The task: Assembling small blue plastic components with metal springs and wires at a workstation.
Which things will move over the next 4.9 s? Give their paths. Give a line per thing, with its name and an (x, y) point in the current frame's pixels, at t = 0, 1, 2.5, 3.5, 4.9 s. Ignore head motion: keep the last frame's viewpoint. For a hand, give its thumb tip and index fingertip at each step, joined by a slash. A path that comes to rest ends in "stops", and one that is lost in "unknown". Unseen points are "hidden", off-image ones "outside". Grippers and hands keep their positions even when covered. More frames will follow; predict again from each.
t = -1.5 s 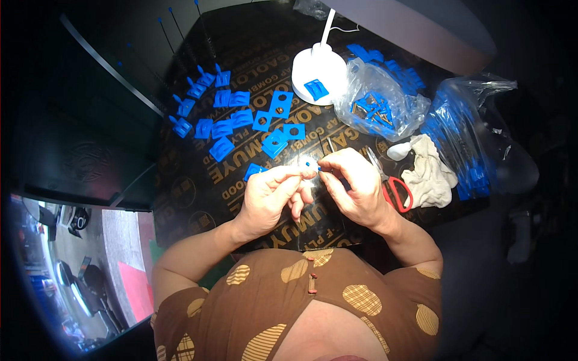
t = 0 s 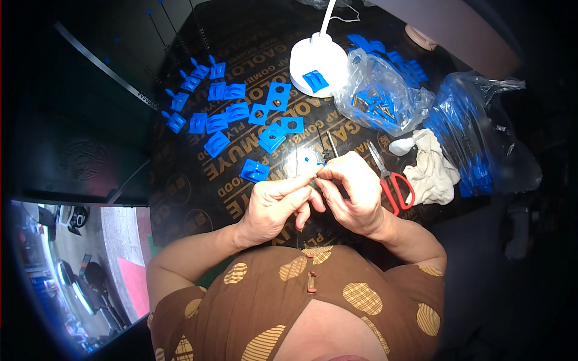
left hand: (302, 189)/(318, 171) (298, 182)/(317, 163) (307, 196)/(317, 165) (310, 202)/(318, 160) (310, 200)/(322, 160)

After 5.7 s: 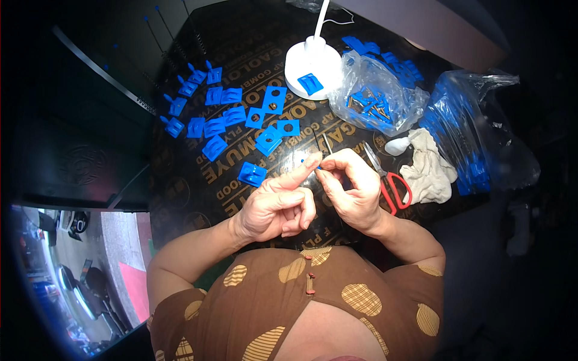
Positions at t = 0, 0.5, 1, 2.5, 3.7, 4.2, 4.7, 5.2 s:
tiny blue plastic cap: (302, 161) (302, 161) (302, 161) (312, 169) (322, 189) (318, 188) stops
left hand: (298, 191)/(315, 155) (300, 189)/(320, 164) (308, 197)/(291, 210) (301, 182)/(304, 173) (319, 196)/(320, 191) (313, 194)/(314, 187) (310, 192)/(308, 190) (308, 192)/(308, 189)
right hand: (320, 172)/(322, 166) (321, 179)/(326, 180) (341, 148)/(344, 144) (318, 167)/(314, 161) (327, 186)/(319, 162) (320, 187)/(317, 193) (321, 183)/(317, 194) (320, 182)/(317, 195)

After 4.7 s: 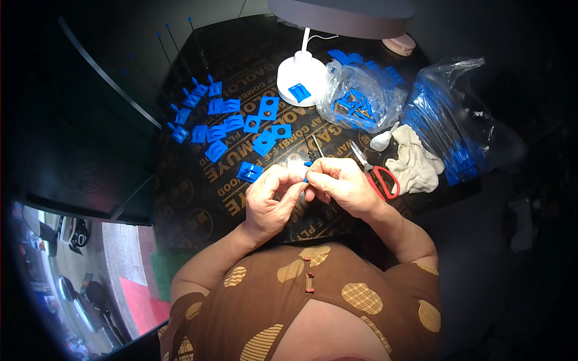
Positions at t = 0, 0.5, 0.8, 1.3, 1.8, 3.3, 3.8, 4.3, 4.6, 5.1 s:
small white glue bottle: (380, 141) (380, 141) (380, 141) (381, 141) (371, 150) (344, 184) stops
tiny blue plastic cap: (305, 180) (305, 180) (293, 180) (305, 182) (304, 177) (297, 182) (303, 185) stops
left hand: (301, 184)/(299, 181) (300, 184)/(299, 180) (288, 182)/(288, 178) (302, 184)/(300, 181) (298, 179)/(298, 177) (289, 188)/(290, 179) (297, 193)/(294, 183) stops
right hand: (311, 174)/(308, 185) (310, 174)/(308, 186) (326, 182)/(323, 186) (386, 149)/(394, 132) (369, 156)/(371, 142) (347, 194)/(348, 174) stops

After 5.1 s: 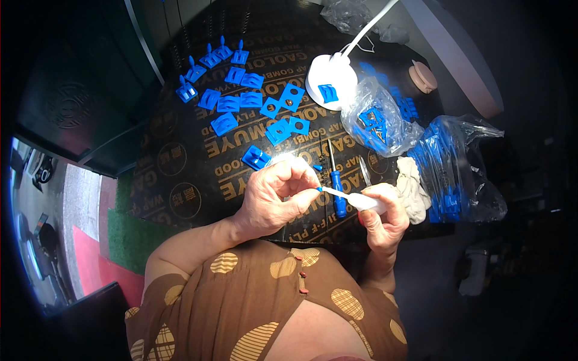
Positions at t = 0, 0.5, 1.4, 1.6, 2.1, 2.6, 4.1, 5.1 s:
right hand: (358, 208)/(366, 192) (359, 207)/(367, 191) (361, 209)/(370, 191) (361, 211)/(371, 191) (363, 212)/(372, 191) (364, 210)/(374, 191) (369, 210)/(376, 191) (372, 210)/(378, 191)

